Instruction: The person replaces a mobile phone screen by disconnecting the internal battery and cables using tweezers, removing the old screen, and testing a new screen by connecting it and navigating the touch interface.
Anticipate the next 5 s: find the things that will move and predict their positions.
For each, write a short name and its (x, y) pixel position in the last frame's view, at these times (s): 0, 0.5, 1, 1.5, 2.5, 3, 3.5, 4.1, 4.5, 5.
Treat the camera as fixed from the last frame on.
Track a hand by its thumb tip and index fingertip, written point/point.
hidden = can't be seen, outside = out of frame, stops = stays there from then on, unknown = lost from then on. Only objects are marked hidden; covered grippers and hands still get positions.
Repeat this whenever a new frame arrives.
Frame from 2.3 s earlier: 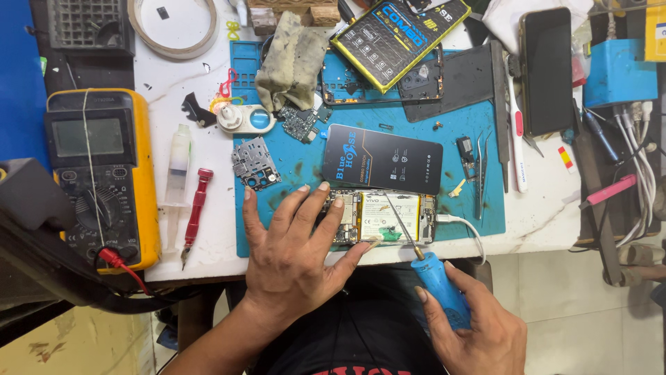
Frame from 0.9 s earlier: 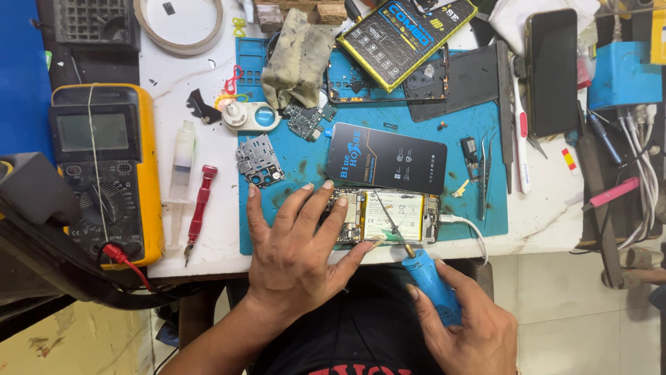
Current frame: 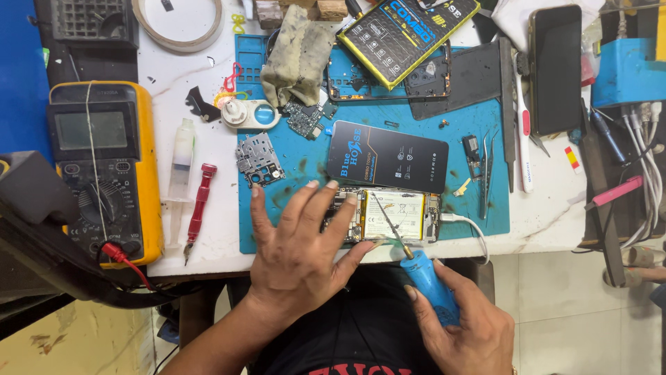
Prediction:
blue-handled rotary glue remover tool: (428, 283) (429, 284) (445, 282) (442, 281) (461, 290) (572, 217) (590, 192) stops
curved metal tweezers: (487, 177) (487, 177) (487, 177) (487, 177) (487, 177) (487, 177) (486, 181) (554, 227) (443, 289) (414, 287)
left hand: (371, 245)/(353, 202) (370, 247)/(373, 211) (369, 247)/(371, 211) (368, 248)/(371, 213) (368, 248)/(371, 213) (365, 249)/(368, 214) (364, 247)/(358, 203) (351, 260)/(349, 229) (356, 256)/(357, 222) (358, 251)/(354, 224)
right hand: (414, 290)/(438, 264) (415, 291)/(439, 264) (428, 287)/(455, 262) (427, 289)/(451, 262) (442, 294)/(472, 270) (549, 219)/(594, 215) (476, 206)/(495, 204) (521, 216)/(535, 215) (411, 267)/(424, 257) (390, 259)/(399, 262)

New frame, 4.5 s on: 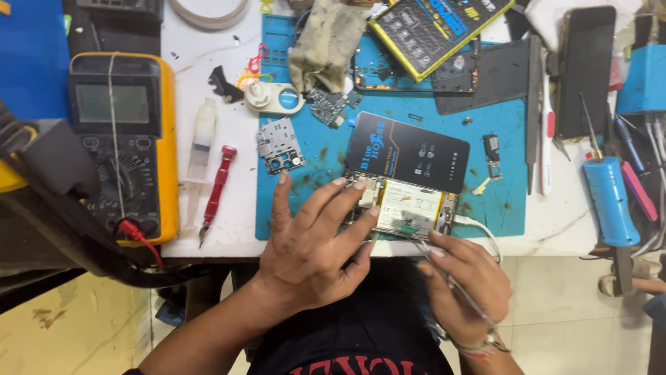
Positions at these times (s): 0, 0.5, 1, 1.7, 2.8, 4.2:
curved metal tweezers: (456, 284) (426, 280) (423, 280) (423, 280) (530, 268) (572, 179)
left hand: (368, 245)/(372, 211) (370, 240)/(368, 213) (371, 239)/(368, 214) (372, 239)/(369, 214) (369, 248)/(369, 217) (361, 255)/(351, 228)
right hand: (422, 260)/(437, 251) (401, 250)/(410, 254) (397, 247)/(405, 251) (397, 245)/(404, 248) (512, 213)/(522, 211) (443, 245)/(457, 233)

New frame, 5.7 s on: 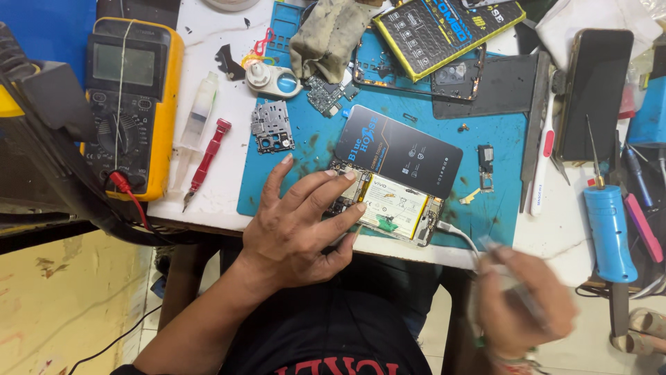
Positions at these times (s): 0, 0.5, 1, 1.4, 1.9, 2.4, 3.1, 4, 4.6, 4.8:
curved metal tweezers: (517, 289) (391, 283) (389, 280) (390, 280) (394, 287) (394, 286) (448, 276) (546, 189) (537, 165) (537, 165)
opened phone body with exposed battery: (383, 203) (384, 199) (384, 199) (384, 199) (384, 199) (384, 199) (373, 205) (350, 179) stops
Blue Horse replacement phone screen: (398, 152) (398, 149) (398, 149) (398, 149) (398, 149) (398, 149) (400, 158) (403, 175) stops
left hand: (353, 234)/(360, 207) (352, 233)/(359, 206) (353, 230)/(357, 204) (354, 230)/(358, 203) (401, 227)/(401, 172) (327, 217)/(300, 146) (334, 226)/(314, 190) (304, 183)/(298, 157) (300, 183)/(298, 163) (301, 182)/(299, 162)
right hand: (486, 252)/(503, 246) (373, 255)/(374, 254) (371, 254)/(373, 253) (372, 252)/(374, 250) (373, 252)/(375, 251) (368, 253)/(377, 254) (415, 256)/(441, 237) (486, 193)/(574, 161) (376, 248)/(408, 231) (365, 260)/(397, 218)

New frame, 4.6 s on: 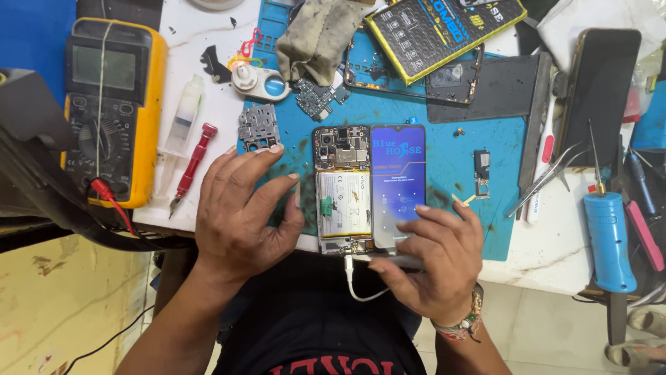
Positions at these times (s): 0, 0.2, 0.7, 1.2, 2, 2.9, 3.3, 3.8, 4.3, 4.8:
right hand: (369, 261)/(403, 244) (358, 274)/(391, 230) (370, 254)/(403, 223) (387, 247)/(412, 253) (371, 277)/(394, 241) (381, 292)/(405, 271) (386, 286)/(412, 271) (374, 272)/(404, 240) (388, 248)/(416, 230) (367, 280)/(393, 247)

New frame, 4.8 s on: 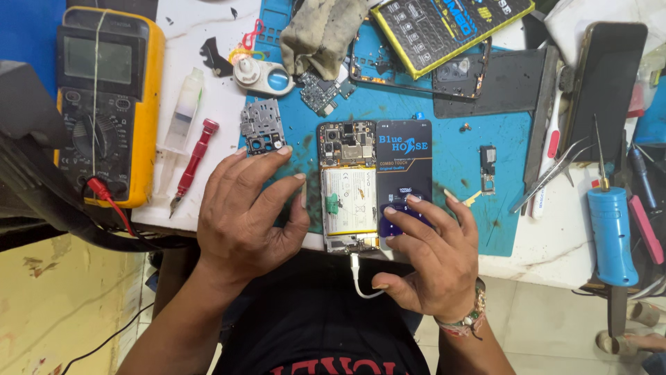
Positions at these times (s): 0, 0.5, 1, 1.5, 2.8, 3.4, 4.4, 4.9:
right hand: (371, 279)/(397, 245) (413, 246)/(422, 248) (371, 291)/(398, 256) (416, 276)/(429, 265) (385, 246)/(419, 199) (375, 201)/(422, 134) (391, 271)/(424, 268) (392, 262)/(424, 253)

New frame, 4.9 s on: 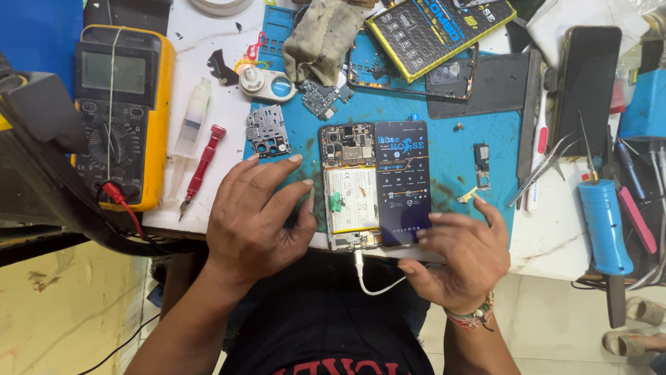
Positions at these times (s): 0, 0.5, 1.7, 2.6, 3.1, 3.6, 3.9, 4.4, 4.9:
curved metal tweezers: (541, 172) (541, 172) (541, 172) (541, 172) (541, 172) (555, 203) (537, 204) (505, 229) (480, 108)
left hand: (306, 199)/(303, 182) (307, 197)/(304, 180) (309, 198)/(306, 183) (360, 239)/(343, 192) (361, 246)/(342, 191) (358, 236)/(338, 193) (353, 230)/(337, 196) (348, 225)/(338, 194) (356, 156)/(361, 120)
right hand: (397, 255)/(426, 247) (380, 249)/(414, 197) (390, 267)/(419, 188) (394, 253)/(419, 230) (430, 216)/(449, 213) (550, 191)/(554, 202) (543, 200)/(549, 204) (472, 201)/(484, 187) (444, 105)/(452, 84)

